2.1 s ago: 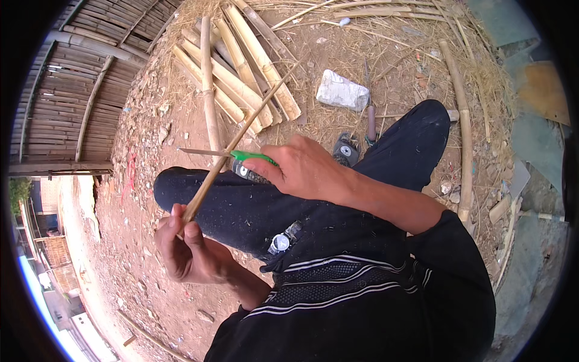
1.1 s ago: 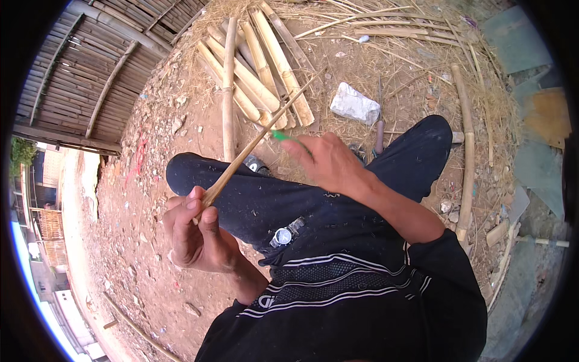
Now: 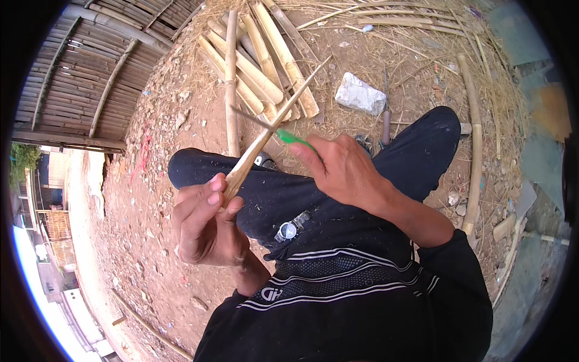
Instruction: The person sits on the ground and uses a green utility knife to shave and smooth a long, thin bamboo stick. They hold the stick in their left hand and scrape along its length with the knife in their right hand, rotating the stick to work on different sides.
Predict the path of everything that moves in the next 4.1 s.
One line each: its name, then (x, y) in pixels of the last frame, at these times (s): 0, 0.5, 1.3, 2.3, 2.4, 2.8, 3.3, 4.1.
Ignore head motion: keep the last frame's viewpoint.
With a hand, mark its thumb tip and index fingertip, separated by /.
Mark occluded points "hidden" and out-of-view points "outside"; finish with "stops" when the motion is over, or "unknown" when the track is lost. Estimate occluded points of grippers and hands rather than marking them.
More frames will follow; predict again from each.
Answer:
long thin bamboo stick: (270, 131) (274, 123) (269, 120) (258, 114) (257, 116) (249, 122) (239, 142) (244, 134)
green utility knife: (281, 134) (303, 120) (277, 124) (231, 157) (260, 129) (297, 98) (262, 123) (293, 116)
left hand: (242, 195)/(215, 193) (243, 195)/(214, 192) (201, 190)/(185, 188) (160, 197)/(152, 199) (164, 197)/(155, 199) (166, 194)/(151, 196) (166, 206)/(153, 194) (169, 212)/(153, 194)
right hand: (293, 154)/(312, 163) (307, 140)/(316, 146) (293, 130)/(307, 144) (253, 167)/(280, 172) (272, 141)/(296, 162) (299, 109)/(313, 128) (276, 137)/(300, 155) (290, 140)/(310, 157)

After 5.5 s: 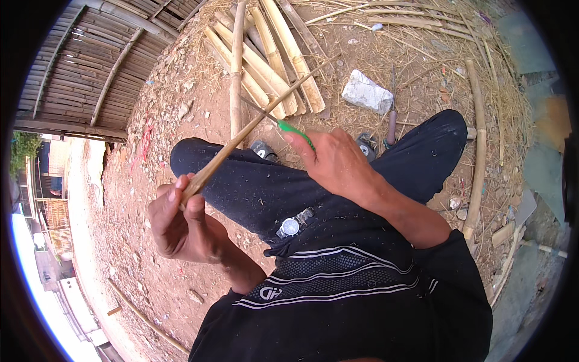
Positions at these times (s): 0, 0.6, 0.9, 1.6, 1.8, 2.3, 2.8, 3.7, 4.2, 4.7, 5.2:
long thin bamboo stick: (248, 129) (271, 125) (272, 121) (279, 113) (277, 112) (268, 114) (277, 112) (261, 113) (254, 116) (264, 115) (263, 115)
green utility knife: (283, 126) (283, 179) (274, 154) (284, 140) (287, 135) (261, 150) (294, 129) (294, 139) (297, 111) (289, 135) (292, 129)
left hand: (196, 197)/(173, 194) (249, 197)/(219, 192) (238, 191)/(214, 190) (244, 192)/(214, 192) (229, 193)/(206, 190) (225, 190)/(199, 188) (255, 196)/(225, 194) (239, 192)/(214, 189) (227, 183)/(200, 182) (245, 193)/(214, 190) (227, 187)/(199, 186)
right hand: (294, 134)/(313, 140) (298, 194)/(310, 185) (288, 167)/(306, 169) (297, 156)/(308, 159) (293, 151)/(305, 153) (281, 157)/(298, 158) (299, 140)/(310, 149) (297, 154)/(310, 156) (295, 123)/(306, 129) (300, 146)/(315, 150) (296, 142)/(308, 142)

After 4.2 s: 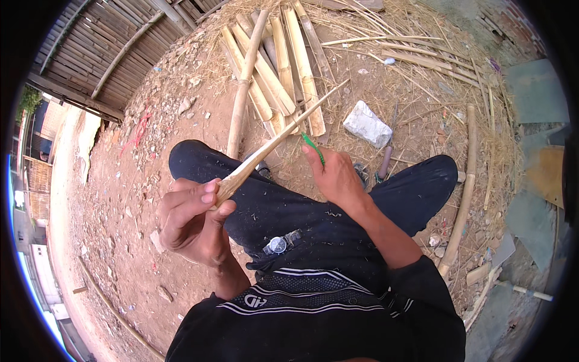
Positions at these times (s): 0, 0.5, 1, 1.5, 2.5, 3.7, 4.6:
long thin bamboo stick: (275, 142) (285, 144) (282, 142) (282, 139) (291, 141) (274, 119) (270, 116)
green utility knife: (306, 138) (296, 160) (298, 155) (254, 179) (310, 138) (242, 173) (269, 130)
left hand: (237, 202)/(211, 197) (254, 214)/(225, 207) (236, 205)/(209, 200) (222, 192)/(198, 186) (236, 215)/(211, 208) (171, 179)/(162, 180) (164, 170)/(159, 172)
right hand: (303, 149)/(311, 156) (305, 173)/(317, 178) (302, 168)/(311, 169) (264, 201)/(288, 195) (315, 147)/(322, 168) (265, 181)/(283, 180) (272, 143)/(289, 157)

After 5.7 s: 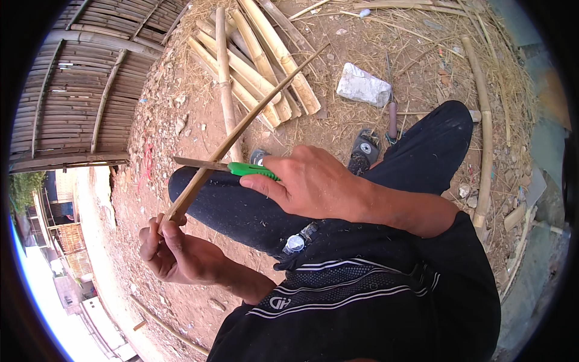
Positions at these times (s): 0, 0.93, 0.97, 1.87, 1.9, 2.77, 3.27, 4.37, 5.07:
long thin bamboo stick: (233, 136) (238, 135) (237, 137) (239, 119) (238, 118) (237, 125) (237, 121) (225, 113) (197, 165)
green utility knife: (234, 168) (311, 93) (305, 97) (277, 109) (280, 105) (295, 97) (278, 102) (302, 89) (244, 155)
left hand: (163, 225)/(152, 225) (171, 224)/(157, 223) (169, 223)/(157, 223) (156, 217)/(148, 217) (156, 216)/(147, 216) (160, 224)/(149, 218) (158, 228)/(147, 219) (171, 202)/(153, 204) (162, 229)/(147, 233)
right hand: (259, 159)/(293, 167) (305, 99)/(322, 127) (301, 104)/(319, 131) (274, 126)/(300, 141) (278, 122)/(304, 139) (297, 103)/(318, 126) (284, 105)/(309, 129) (295, 100)/(317, 119) (250, 160)/(271, 155)

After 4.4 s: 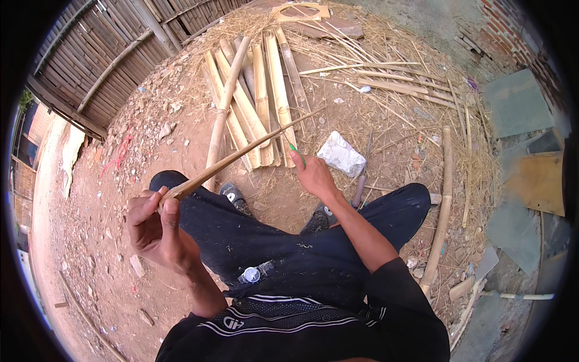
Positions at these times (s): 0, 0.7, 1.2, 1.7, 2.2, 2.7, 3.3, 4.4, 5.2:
long thin bamboo stick: (244, 150) (213, 182) (204, 182) (219, 186) (224, 181) (227, 174) (220, 164) stops
green utility knife: (293, 148) (236, 187) (282, 158) (260, 194) (288, 164) (248, 176) (242, 167) (244, 164) (319, 163)
left hand: (172, 203)/(157, 198) (157, 224)/(142, 221) (157, 216)/(136, 209) (173, 234)/(143, 217) (155, 233)/(134, 218) (146, 238)/(129, 221) (116, 217)/(111, 204) (126, 222)/(116, 208) (123, 201)/(118, 192)
right hand: (286, 155)/(297, 176) (242, 193)/(256, 195) (278, 174)/(293, 192) (268, 199)/(280, 209) (285, 174)/(298, 188) (255, 189)/(275, 203) (252, 176)/(269, 195) (255, 171)/(273, 191) (315, 164)/(321, 177)

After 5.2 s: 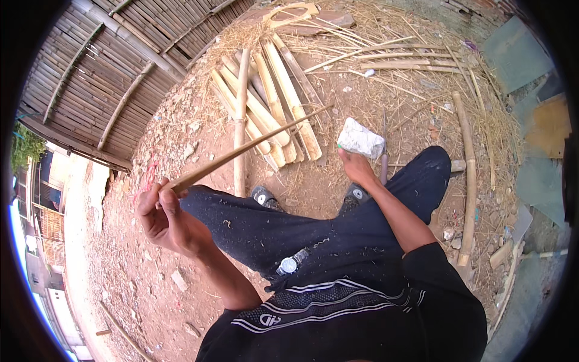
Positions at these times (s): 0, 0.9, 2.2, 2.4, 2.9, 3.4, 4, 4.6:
long thin bamboo stick: (244, 148) (253, 148) (282, 160) (272, 160) (268, 169) (256, 170) (265, 167) (260, 166)
green utility knife: (338, 147) (290, 151) (298, 179) (284, 183) (285, 187) (292, 166) (276, 186) (275, 181)
left hand: (161, 191)/(156, 185) (172, 212)/(162, 196) (239, 262)/(220, 246) (227, 245)/(213, 235) (225, 241)/(211, 224) (219, 228)/(203, 218) (223, 234)/(209, 223) (220, 236)/(207, 219)
right hand: (335, 148)/(344, 160) (303, 154)/(309, 167) (299, 193)/(309, 194) (290, 197)/(302, 197) (284, 198)/(297, 192) (290, 179)/(304, 185) (285, 194)/(302, 198) (284, 194)/(302, 196)

